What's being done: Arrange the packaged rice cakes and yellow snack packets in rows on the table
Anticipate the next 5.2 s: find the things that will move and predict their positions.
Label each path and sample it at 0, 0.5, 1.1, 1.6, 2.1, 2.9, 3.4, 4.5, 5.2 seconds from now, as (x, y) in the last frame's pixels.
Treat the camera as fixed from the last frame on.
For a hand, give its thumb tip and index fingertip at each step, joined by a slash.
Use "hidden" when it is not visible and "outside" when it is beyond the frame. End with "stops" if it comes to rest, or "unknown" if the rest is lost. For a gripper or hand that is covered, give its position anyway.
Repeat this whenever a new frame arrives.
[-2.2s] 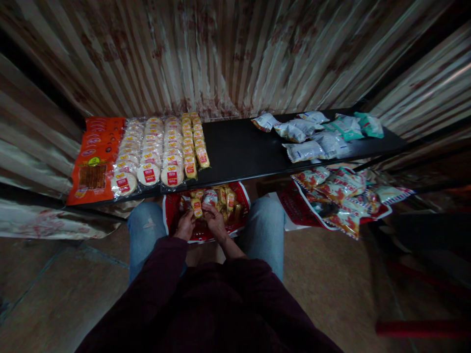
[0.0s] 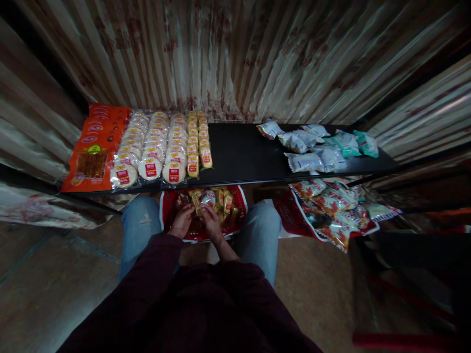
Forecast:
yellow snack packet with red label: (197, 204) (195, 206) (193, 205) (190, 205) (194, 205) (201, 203) (205, 206) (214, 185) (212, 163)
left hand: (195, 208)/(194, 204) (196, 209)/(194, 205) (194, 210)/(192, 207) (195, 214)/(193, 209) (195, 211)/(194, 207) (200, 212)/(198, 206) (204, 214)/(202, 207) (208, 200)/(211, 186) (208, 180)/(211, 169)
right hand: (203, 209)/(200, 207) (204, 209)/(201, 207) (204, 209)/(200, 207) (197, 214)/(194, 211) (199, 213)/(197, 207) (203, 211)/(203, 206) (209, 213)/(208, 206) (216, 194)/(217, 185) (217, 171)/(215, 164)

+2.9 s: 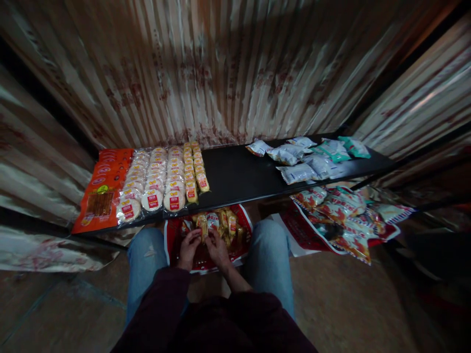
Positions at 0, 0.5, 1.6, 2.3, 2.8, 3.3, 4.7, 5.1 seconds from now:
yellow snack packet with red label: (203, 227) (207, 230) (212, 209) (208, 188) stops
left hand: (203, 237)/(200, 232) (207, 239)/(204, 232) (208, 224)/(209, 210) (205, 205)/(207, 193) (204, 208)/(208, 193) (205, 211)/(209, 196) (206, 211)/(208, 195) (209, 206)/(209, 190)
right hand: (206, 236)/(206, 231) (212, 237)/(211, 230) (214, 217)/(215, 208) (212, 194)/(211, 187) (211, 195)/(208, 187) (217, 179)/(212, 176) (206, 173)/(206, 169) (211, 162)/(209, 162)

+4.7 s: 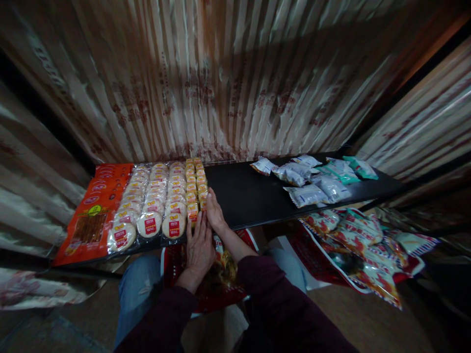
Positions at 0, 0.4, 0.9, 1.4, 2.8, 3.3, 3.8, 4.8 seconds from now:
left hand: (209, 239)/(211, 220) (212, 233)/(213, 214) (214, 231)/(213, 213) (209, 233)/(213, 212) (187, 273)/(187, 260) (187, 272)/(185, 255) (199, 276)/(197, 262) (200, 274)/(203, 268)
right hand: (209, 194)/(209, 189) (215, 183)/(212, 181) (212, 180)/(208, 178) (209, 168)/(202, 171) (218, 259)/(215, 256) (220, 261)/(218, 256) (210, 274)/(205, 270) (208, 272)/(204, 264)

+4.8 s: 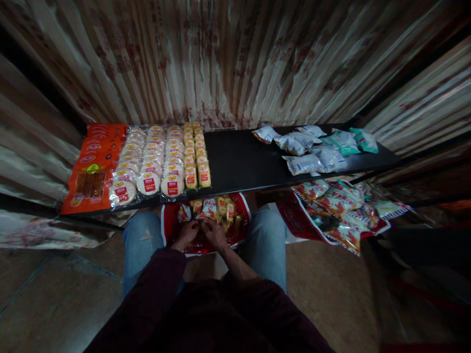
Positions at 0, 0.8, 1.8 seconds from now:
yellow snack packet with red label: (200, 225) (203, 223) (204, 215)
right hand: (205, 226)/(202, 221) (210, 216)/(208, 213) (208, 218)/(208, 213)

